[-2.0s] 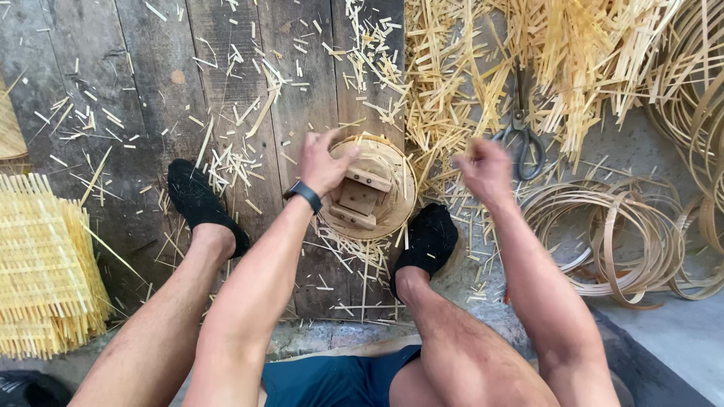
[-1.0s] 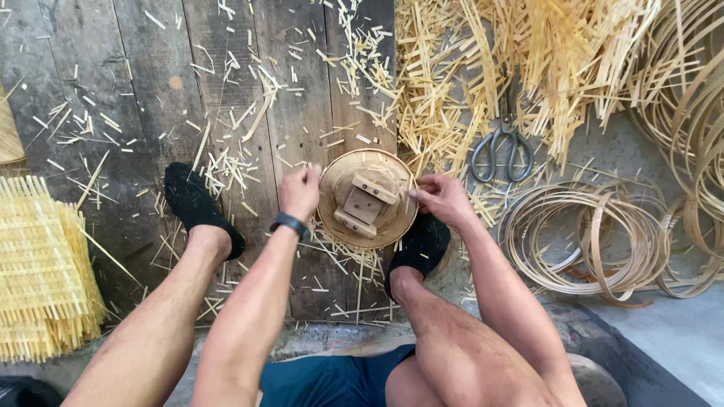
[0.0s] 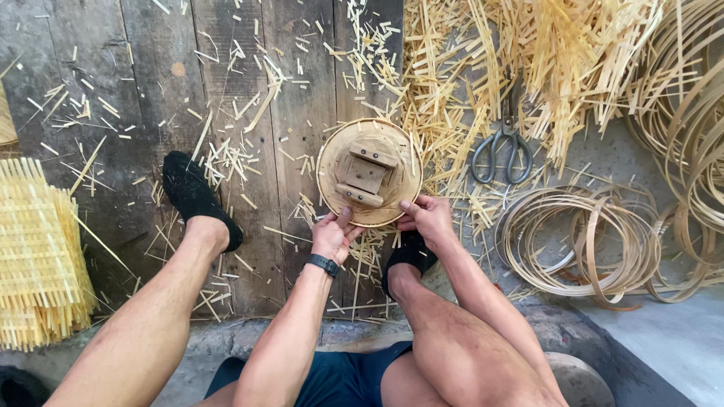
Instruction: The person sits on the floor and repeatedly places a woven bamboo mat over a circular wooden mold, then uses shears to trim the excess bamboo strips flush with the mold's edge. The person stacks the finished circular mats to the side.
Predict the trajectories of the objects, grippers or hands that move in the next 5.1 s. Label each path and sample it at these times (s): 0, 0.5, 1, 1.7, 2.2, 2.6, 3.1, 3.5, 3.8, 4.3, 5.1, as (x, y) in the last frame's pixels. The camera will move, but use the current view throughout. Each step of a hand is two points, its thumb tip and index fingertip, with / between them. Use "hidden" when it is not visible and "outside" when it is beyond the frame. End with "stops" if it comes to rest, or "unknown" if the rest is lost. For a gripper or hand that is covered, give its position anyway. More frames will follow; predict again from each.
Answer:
round wooden mold with block handle: (369, 173) (394, 178) (394, 191) (462, 193) (390, 180) (355, 155) (355, 155) hidden hidden hidden hidden
round woven bamboo tray: (369, 173) (382, 171) (365, 176) outside hidden hidden hidden hidden hidden hidden hidden
woven bamboo mat: hidden hidden hidden hidden hidden outside outside (341, 162) (361, 157) (356, 150) (365, 148)
left hand: (346, 209)/(351, 207) (366, 210)/(355, 185) (335, 144)/(343, 159) (313, 71)/(315, 64) (352, 161)/(352, 153) (144, 176)/(79, 148) outside (327, 231)/(351, 208) (314, 176)/(290, 151) (305, 162)/(296, 146) (437, 211)/(459, 206)
right hand: (404, 202)/(400, 203) (380, 222)/(430, 160) (394, 234)/(425, 172) (462, 230)/(502, 181) (445, 183)/(416, 162) (410, 180)/(400, 182) (420, 186)/(411, 186) (417, 160)/(405, 158) (406, 171)/(411, 162) (497, 181)/(515, 176) (539, 269)/(527, 260)

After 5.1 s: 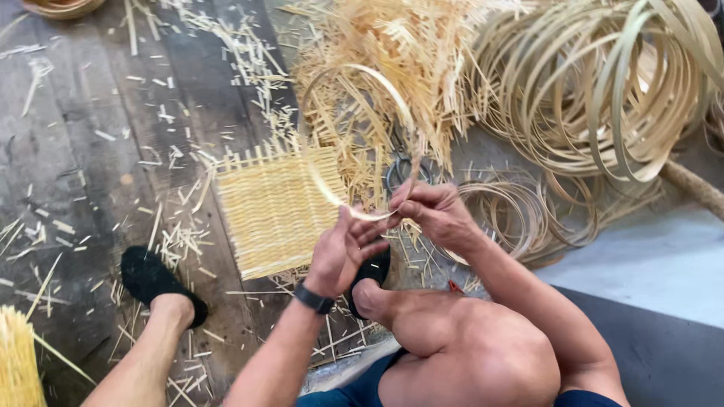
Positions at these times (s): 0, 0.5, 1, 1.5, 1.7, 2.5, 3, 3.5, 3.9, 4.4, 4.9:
woven bamboo mat: (283, 210) (283, 210) (283, 210) (283, 210) (283, 210) (283, 210) (283, 210) (276, 192) (280, 192) (289, 196) (284, 198)
thin bamboo hoop: (360, 142) (309, 212) (282, 220) (272, 210) (273, 208) (278, 208) (277, 208) (276, 196) (273, 197) (286, 201) (284, 197)
left hand: (335, 209)/(355, 206) (217, 196)/(248, 190) (191, 204)/(213, 210) (232, 227)/(222, 217) (233, 226)/(225, 221) (240, 229)/(230, 227) (235, 226)/(228, 226) (253, 167)/(249, 157) (255, 154)/(259, 154) (267, 159)/(269, 151) (269, 146)/(266, 157)
right hand: (402, 207)/(394, 205) (361, 133)/(350, 157) (325, 157)/(324, 162) (313, 191)/(316, 181) (318, 190)/(320, 182) (315, 185)/(320, 182) (316, 187)/(320, 183) (273, 246)/(264, 207) (267, 248)/(256, 211) (278, 209)/(267, 185) (284, 144)/(285, 147)

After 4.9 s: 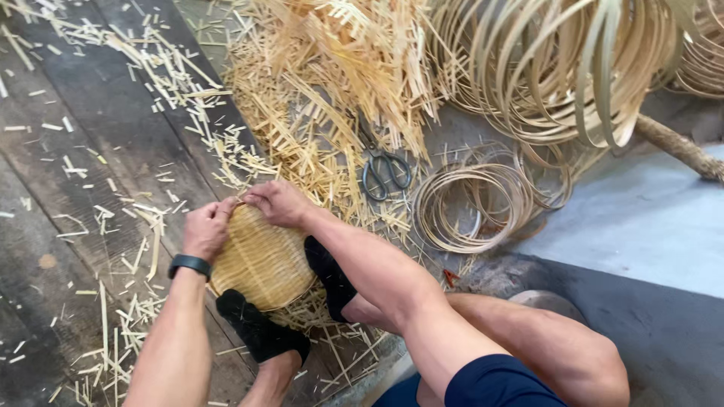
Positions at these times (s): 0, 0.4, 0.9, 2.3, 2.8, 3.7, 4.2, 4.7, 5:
round wooden mold with block handle: hidden hidden hidden (253, 288) (256, 279) (254, 276) (258, 276) (261, 276) (265, 273)
woven bamboo mat: (260, 256) (253, 253) (246, 257) (254, 287) (256, 279) (253, 276) (260, 277) stops
metal shears: (374, 153) (374, 153) (374, 153) (367, 176) (378, 203) (326, 235) (322, 228) (321, 226) (312, 224)
left hand: (231, 201)/(230, 211) (220, 200)/(222, 209) (191, 220)/(196, 249) (290, 283)/(240, 264) (285, 278)/(272, 251) (281, 276)/(213, 267) (287, 278)/(220, 262) (291, 281)/(224, 260) (292, 290)/(234, 254)
right hand: (248, 200)/(250, 200) (251, 192)/(266, 209) (248, 194)/(257, 211) (371, 222)/(384, 200) (379, 235)/(380, 231) (342, 245)/(347, 229) (339, 233)/(345, 222) (336, 226)/(344, 219) (333, 230)/(338, 214)

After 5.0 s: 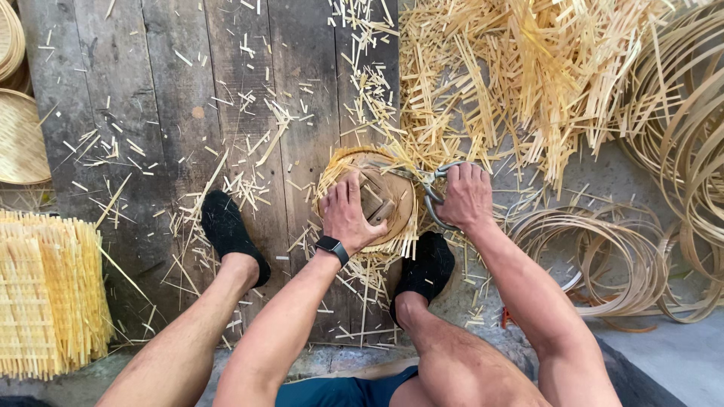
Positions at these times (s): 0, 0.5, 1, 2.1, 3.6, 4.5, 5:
round wooden mold with block handle: (369, 199) (367, 201) (366, 207) (361, 196) (357, 209) stops
left hand: (382, 226)/(355, 169) (375, 234)/(366, 170) (377, 237)/(370, 173) (391, 208)/(351, 162) (383, 229)/(371, 180) (381, 233)/(374, 179) (361, 227)/(391, 195)
right hand: (444, 195)/(458, 182) (442, 189)/(458, 181) (452, 180)/(461, 181) (455, 184)/(470, 175) (433, 190)/(452, 182) (445, 188)/(453, 180) (447, 185)/(454, 180)

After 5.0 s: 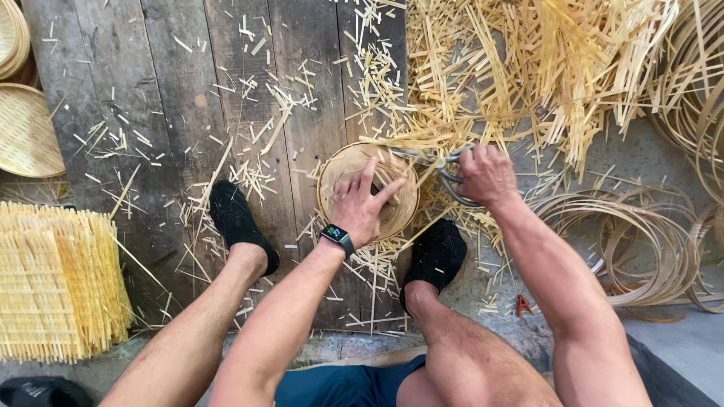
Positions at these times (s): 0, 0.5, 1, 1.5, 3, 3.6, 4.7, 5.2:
round wooden mold with block handle: (368, 191) (366, 191) (373, 192) (385, 199) (377, 193) (378, 191) (443, 197) (467, 210)
woven bamboo mat: (368, 191) (366, 191) (373, 192) (385, 199) (377, 193) (378, 191) (331, 173) outside
metal shears: (436, 161) (431, 162) (505, 134) (497, 133) stops
left hand: (373, 211)/(403, 179) (366, 215)/(398, 198) (355, 150)/(344, 146) (378, 152)/(372, 147) (354, 231)/(362, 229) (355, 226)/(362, 226) (278, 172)/(296, 170) (315, 115)/(322, 104)
right hand: (464, 167)/(472, 161) (455, 167)/(468, 159) (480, 177)/(501, 157) (415, 174)/(423, 172) (425, 209)/(420, 207) (420, 207)/(419, 210) (476, 220)/(454, 198) (499, 232)/(480, 213)

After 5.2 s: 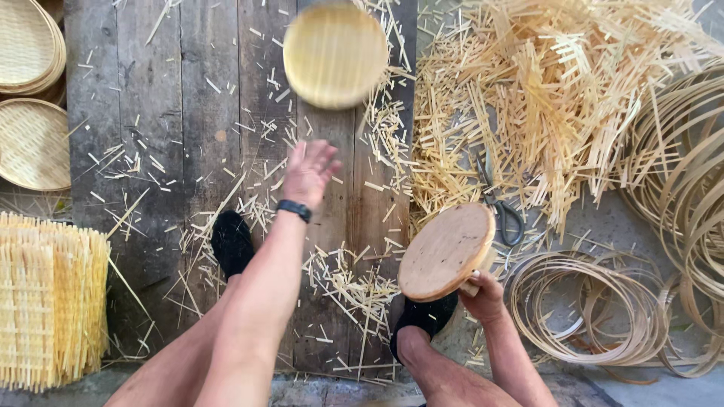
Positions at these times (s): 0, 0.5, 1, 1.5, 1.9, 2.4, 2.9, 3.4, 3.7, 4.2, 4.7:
round wooden mold with block handle: (447, 252) (375, 219) (353, 200) (353, 200) (353, 200) (353, 200) (353, 200) hidden hidden hidden hidden
woven bamboo mat: (47, 292) (47, 292) (47, 292) outside outside (13, 246) (251, 154) (362, 199) (364, 200) (358, 196) (358, 196)
woven bamboo mat: hidden hidden hidden hidden (24, 259) (45, 248) (68, 226) (68, 226) (68, 226) hidden hidden
left hand: (316, 150)/(323, 142) (331, 201)/(332, 194) (99, 275)/outside (11, 310)/outside (23, 259)/(12, 247) (75, 252)/(51, 236) (263, 228)/(272, 206) (318, 206)/(299, 188) (317, 202)/(309, 190) (285, 191)/(256, 173) (274, 178)/(247, 159)
right hand: (476, 275)/(458, 255) (426, 228)/(399, 223) (404, 239)/(396, 240) (407, 234)/(399, 233) (407, 233)/(398, 232) (411, 233)/(402, 231) (424, 216)/(406, 218) (408, 207)/(414, 202) (410, 208)/(416, 203) (579, 283)/(616, 287) (690, 336)/(706, 339)

